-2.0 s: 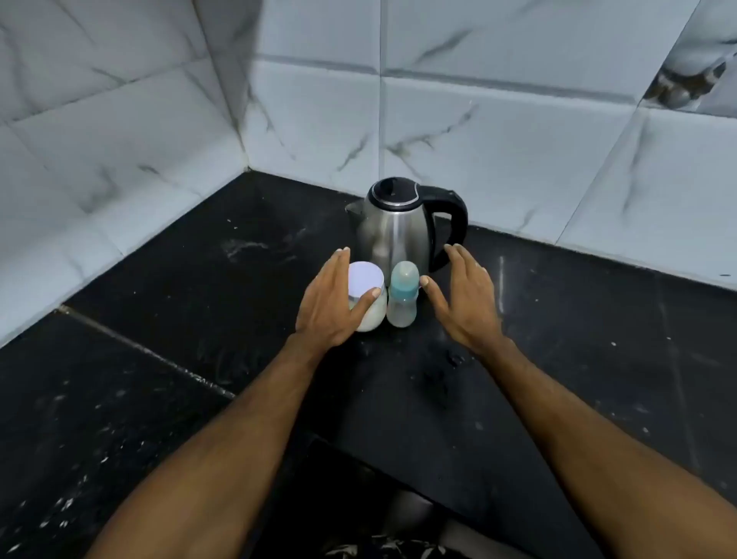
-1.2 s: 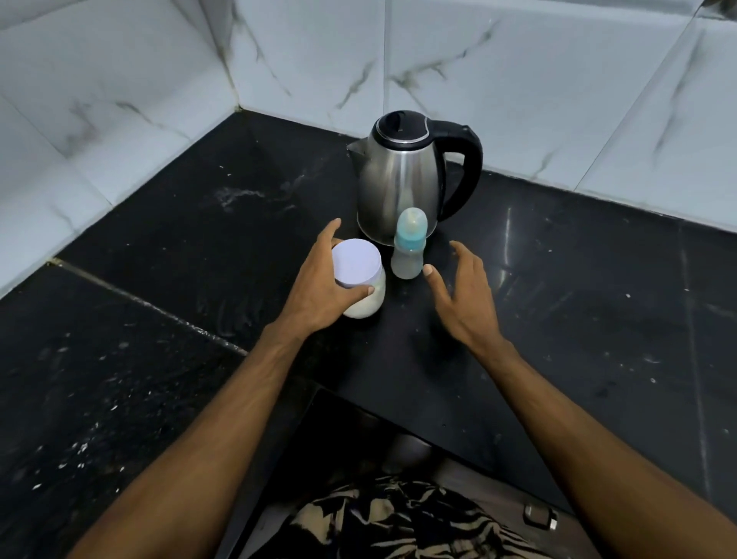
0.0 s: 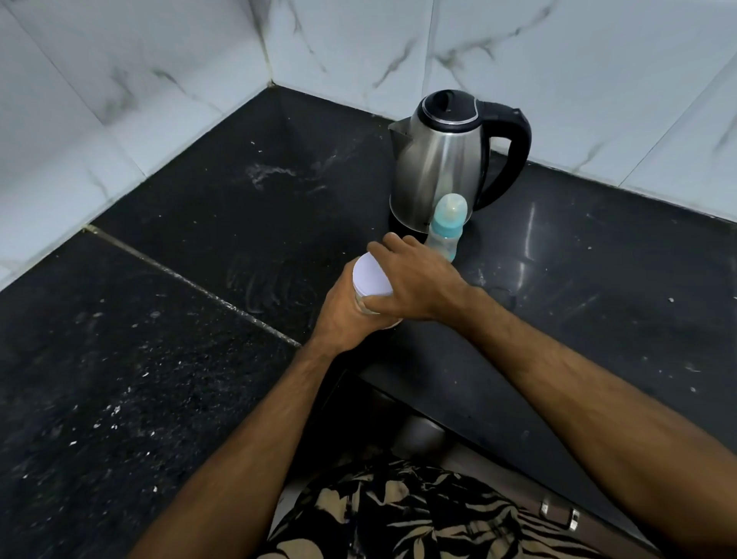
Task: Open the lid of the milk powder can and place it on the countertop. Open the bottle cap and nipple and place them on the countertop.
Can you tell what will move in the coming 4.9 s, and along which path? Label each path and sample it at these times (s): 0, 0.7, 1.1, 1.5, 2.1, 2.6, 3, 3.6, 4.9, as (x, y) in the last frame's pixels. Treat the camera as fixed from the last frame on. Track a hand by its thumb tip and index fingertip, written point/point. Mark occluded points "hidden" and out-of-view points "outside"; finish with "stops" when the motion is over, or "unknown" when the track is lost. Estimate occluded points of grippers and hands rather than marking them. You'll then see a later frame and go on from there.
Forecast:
clear jar of milk powder: (371, 308) (376, 302) (372, 307) (381, 291) stops
lavender jar lid: (372, 275) (383, 273) (377, 281) (424, 273) (447, 364) (443, 369) stops
baby bottle body: (441, 248) (441, 248) (441, 248) (441, 248) (441, 248) (441, 248) (441, 248) (452, 250) (462, 287)
clear dome bottle cap: (451, 209) (451, 209) (451, 209) (451, 209) (451, 209) (451, 209) (451, 209) (454, 208) (487, 251)
bottle nipple with teal ring: (447, 226) (447, 226) (447, 226) (447, 226) (447, 226) (447, 226) (447, 226) (451, 224) (470, 269)
left hand: (403, 317)/(372, 256) (398, 321)/(380, 266) (400, 322)/(375, 264) (397, 321)/(380, 266) (394, 322)/(373, 263) (395, 322)/(372, 264) (404, 306)/(359, 239) (481, 233)/(444, 176) (493, 288)/(478, 249)
right hand: (360, 299)/(367, 247) (381, 299)/(363, 241) (378, 305)/(349, 255) (408, 304)/(415, 242) (437, 395)/(459, 339) (435, 406)/(451, 329) (457, 360)/(475, 302) (492, 296)/(513, 259) (471, 266)/(483, 232)

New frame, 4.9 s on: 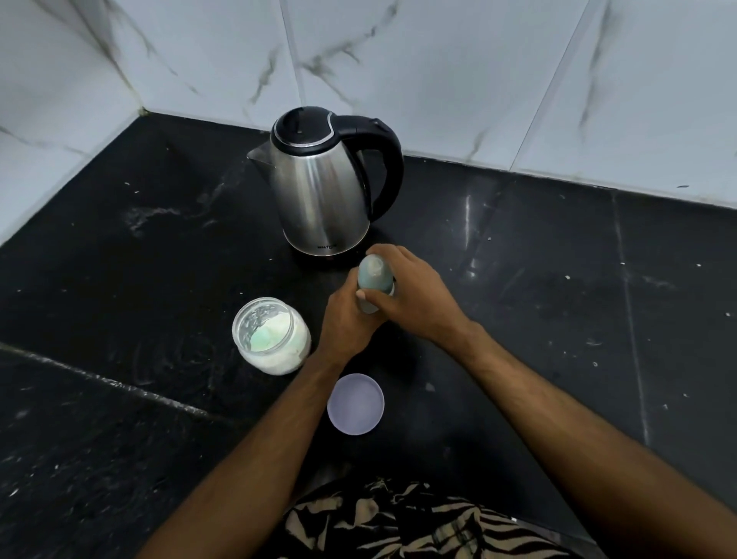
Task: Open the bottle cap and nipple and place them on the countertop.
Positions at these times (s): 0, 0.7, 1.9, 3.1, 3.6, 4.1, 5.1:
clear dome bottle cap: (374, 272) (375, 272) (465, 238) (467, 274) stops
left hand: (394, 305)/(373, 266) (396, 306)/(373, 267) (396, 310)/(372, 272) (382, 302)/(370, 287) (388, 304)/(378, 279) stops
right hand: (359, 292)/(367, 252) (367, 296)/(358, 259) (434, 246)/(456, 230) (338, 278)/(360, 260) (348, 297)/(351, 267) (354, 297)/(361, 264) (362, 299)/(373, 247)

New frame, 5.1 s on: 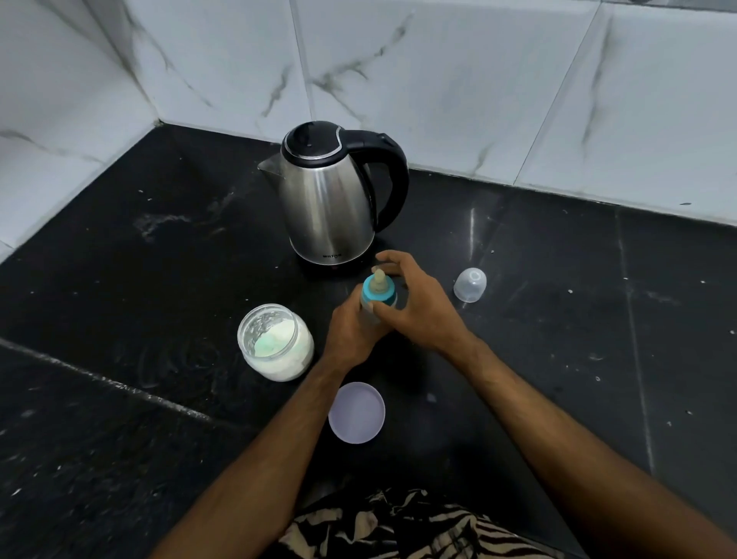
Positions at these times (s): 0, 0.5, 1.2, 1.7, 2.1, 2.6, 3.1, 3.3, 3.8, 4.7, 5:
bottle nipple with teal ring: (379, 287) (378, 289) (379, 288) (377, 289) (377, 288) (377, 287) (376, 287) (377, 286) (377, 286) (459, 292) (490, 321)
right hand: (365, 308)/(378, 257) (362, 312)/(378, 256) (366, 309)/(375, 258) (360, 309)/(378, 261) (366, 309)/(379, 256) (360, 309)/(380, 259) (360, 306)/(379, 258) (365, 305)/(375, 259) (361, 303)/(377, 268) (443, 305)/(449, 263) (477, 336)/(481, 285)

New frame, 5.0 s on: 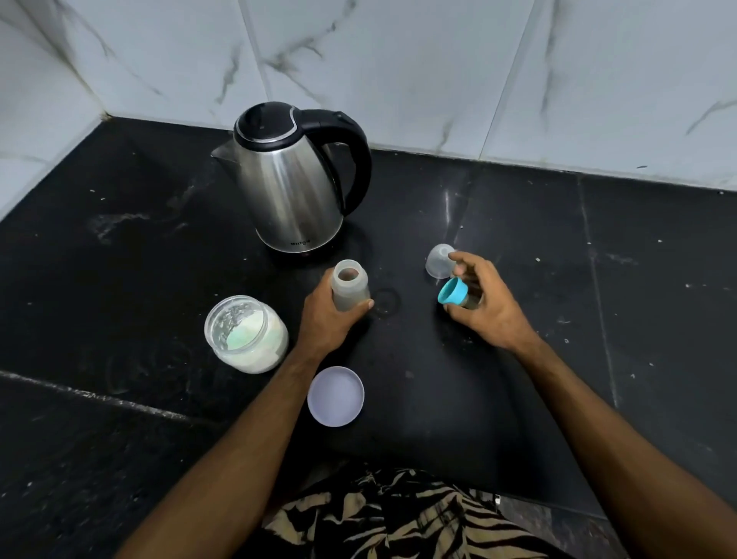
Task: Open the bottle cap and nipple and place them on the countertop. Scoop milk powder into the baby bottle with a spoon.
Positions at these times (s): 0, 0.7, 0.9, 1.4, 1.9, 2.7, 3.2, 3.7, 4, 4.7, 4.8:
clear jar of milk powder: (248, 335) (248, 335) (248, 335) (248, 335) (248, 335) (247, 338) (241, 348) (247, 348) (242, 348) (238, 352) (237, 353)
bottle nipple with teal ring: (455, 293) (458, 301) (415, 367) stops
mint green measuring spoon: (237, 338) (237, 338) (237, 338) (237, 338) (237, 338) (233, 339) (234, 342) (241, 340) (232, 344) (232, 360) (232, 361)
left hand: (372, 304)/(350, 273) (372, 305)/(349, 274) (375, 305)/(350, 272) (368, 324)/(333, 280) (284, 395)/(272, 378) (277, 362)/(225, 315) (280, 368)/(234, 319) (287, 366)/(240, 321) (281, 369)/(230, 320) (278, 369)/(222, 327) (279, 369)/(221, 327)
right hand: (450, 311)/(450, 261) (442, 324)/(452, 266) (442, 312)/(464, 261) (432, 305)/(465, 258) (356, 352)/(367, 309) (302, 343)/(300, 327) (243, 344)/(258, 340) (253, 346)/(266, 340) (247, 345)/(256, 333) (230, 341)/(227, 322) (229, 341)/(230, 326)

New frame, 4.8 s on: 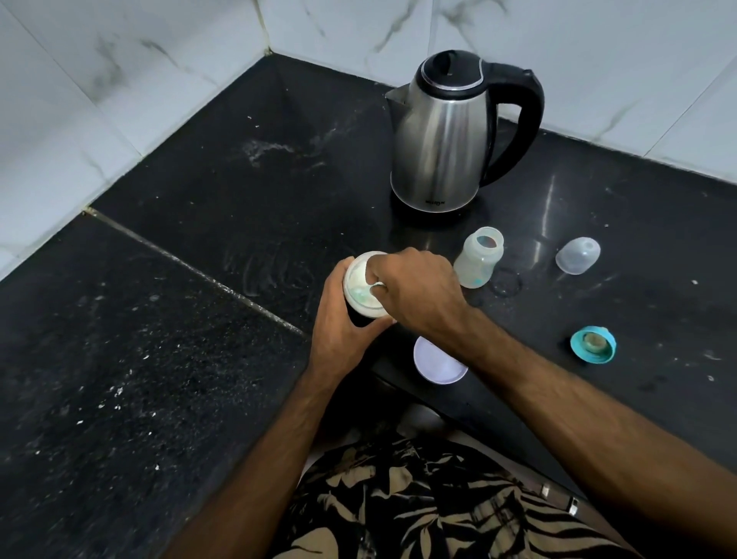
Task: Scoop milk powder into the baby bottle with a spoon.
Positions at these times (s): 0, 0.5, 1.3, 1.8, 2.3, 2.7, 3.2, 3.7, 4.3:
clear jar of milk powder: (365, 288) (373, 283) (364, 285) (373, 282) (373, 281) (370, 282) (372, 280) stops
mint green measuring spoon: (363, 293) (363, 280) (362, 293) (362, 280) (362, 270) (365, 283) (363, 280) (369, 264) (366, 272)
right hand: (370, 274)/(369, 261) (384, 259)/(384, 257) (368, 273)/(369, 272) (386, 257)/(386, 257) (391, 243)/(388, 243) (374, 256)/(373, 253) (378, 264)/(377, 264) (397, 238)/(400, 239) (387, 252)/(388, 251)

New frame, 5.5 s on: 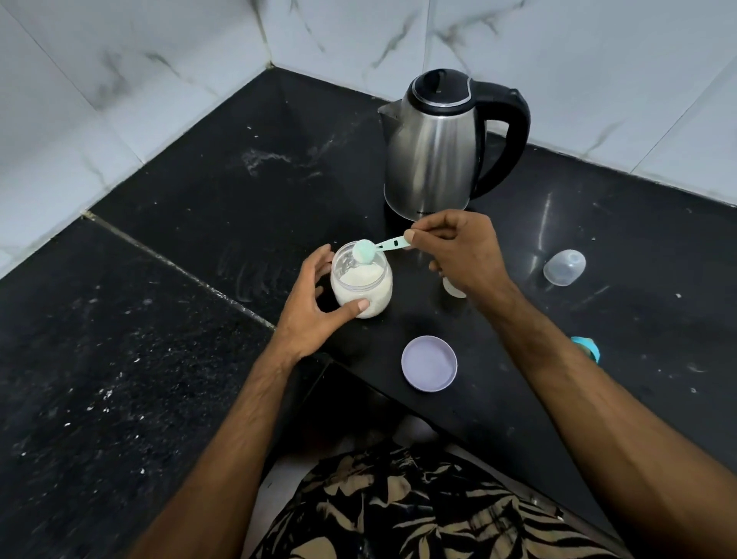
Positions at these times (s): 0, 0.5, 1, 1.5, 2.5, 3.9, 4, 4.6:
baby bottle body: (454, 287) (454, 287) (454, 287) (469, 266) stops
mint green measuring spoon: (372, 249) (444, 229) (485, 229) (492, 240) (473, 248) (482, 248) (478, 253) (476, 255)
left hand: (369, 305)/(332, 248) (397, 268)/(362, 224) (478, 288)/(435, 239) (488, 276)/(466, 242) (486, 276)/(466, 243) stops
right hand: (411, 232)/(415, 234) (487, 218)/(494, 217) (531, 219)/(536, 222) (534, 226)/(539, 229) (490, 253)/(479, 246) (499, 248)/(495, 241) (493, 255)/(489, 247) (490, 257)/(489, 248)

